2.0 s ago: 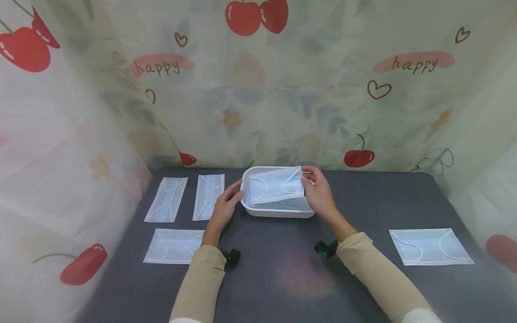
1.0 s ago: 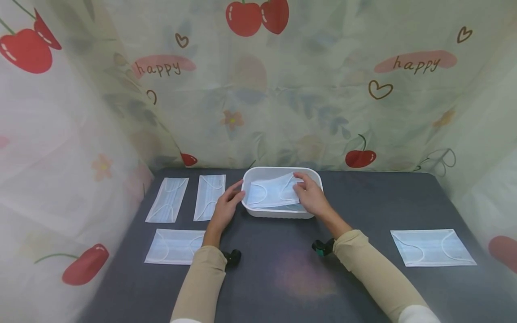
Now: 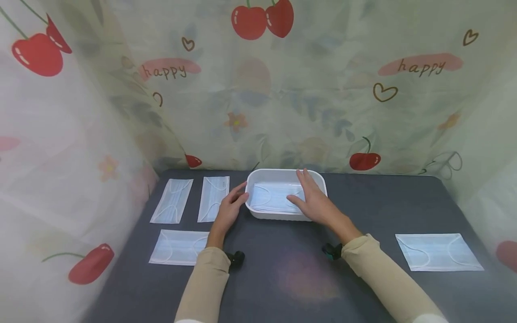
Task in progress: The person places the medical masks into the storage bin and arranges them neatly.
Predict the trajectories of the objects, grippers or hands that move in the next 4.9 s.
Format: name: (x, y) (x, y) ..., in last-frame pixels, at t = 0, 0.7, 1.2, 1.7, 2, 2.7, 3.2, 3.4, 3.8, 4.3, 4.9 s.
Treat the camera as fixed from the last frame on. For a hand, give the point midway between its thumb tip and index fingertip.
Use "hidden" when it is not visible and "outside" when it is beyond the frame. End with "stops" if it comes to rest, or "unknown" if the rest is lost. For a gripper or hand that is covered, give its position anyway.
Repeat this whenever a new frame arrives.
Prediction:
right hand: (291, 183) (300, 190) (316, 192) (329, 192) (338, 192) (357, 195) unknown

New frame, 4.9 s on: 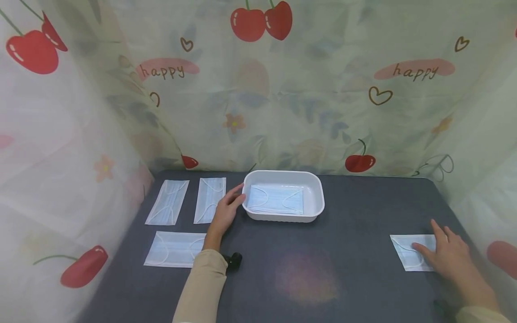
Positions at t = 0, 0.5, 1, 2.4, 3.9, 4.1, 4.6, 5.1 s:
light blue medical mask: (431, 252) (430, 254) (418, 255) (399, 240) (379, 195) (375, 193) (359, 186) (340, 181)
right hand: (418, 226) (426, 231) (435, 235) (419, 224) (408, 189) (404, 186) (385, 179) (368, 173)

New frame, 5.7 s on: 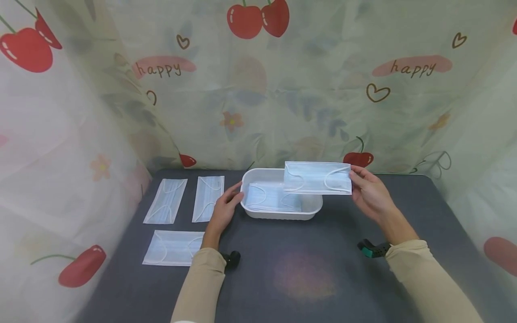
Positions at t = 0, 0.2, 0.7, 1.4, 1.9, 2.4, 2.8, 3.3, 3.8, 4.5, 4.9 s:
light blue medical mask: (317, 178) (311, 178) (291, 180) (276, 183) (271, 189) (272, 192) (273, 195) stops
right hand: (344, 168) (336, 168) (316, 169) (300, 172) (293, 177) (291, 180) (288, 178) (297, 173) (312, 184) (314, 192) (315, 193)

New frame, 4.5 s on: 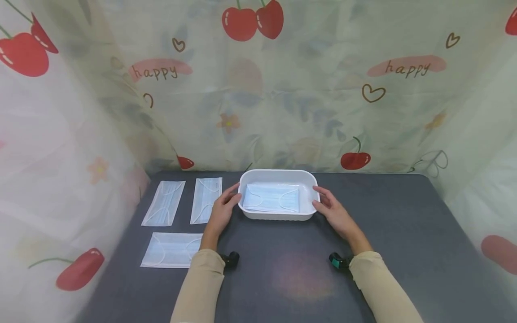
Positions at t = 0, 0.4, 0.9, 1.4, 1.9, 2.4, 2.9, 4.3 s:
left hand: (241, 188) (241, 187) (241, 186) (231, 187) (212, 197) (202, 203) (201, 206) (192, 196)

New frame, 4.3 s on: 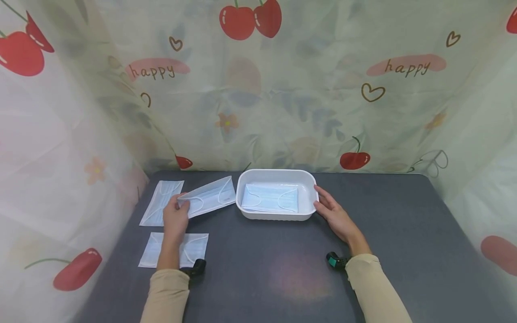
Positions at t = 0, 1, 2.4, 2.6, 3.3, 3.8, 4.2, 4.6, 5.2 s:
light blue medical mask: (208, 197) (207, 175) (254, 175) (262, 178) (273, 190) (273, 193) (273, 196) stops
left hand: (190, 196) (187, 174) (238, 166) (246, 168) (259, 177) (259, 180) (258, 180) (253, 178) (244, 179)

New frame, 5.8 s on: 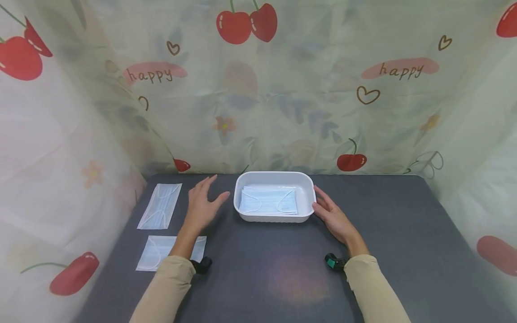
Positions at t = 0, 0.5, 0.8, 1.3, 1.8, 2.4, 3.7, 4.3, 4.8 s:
light blue medical mask: (160, 206) (160, 206) (160, 206) (160, 206) (160, 206) (161, 206) (161, 201) (162, 189) (171, 178)
left hand: (223, 184) (205, 187) (195, 188) (175, 195) (158, 206) (153, 214) (148, 205) (149, 194) (158, 184)

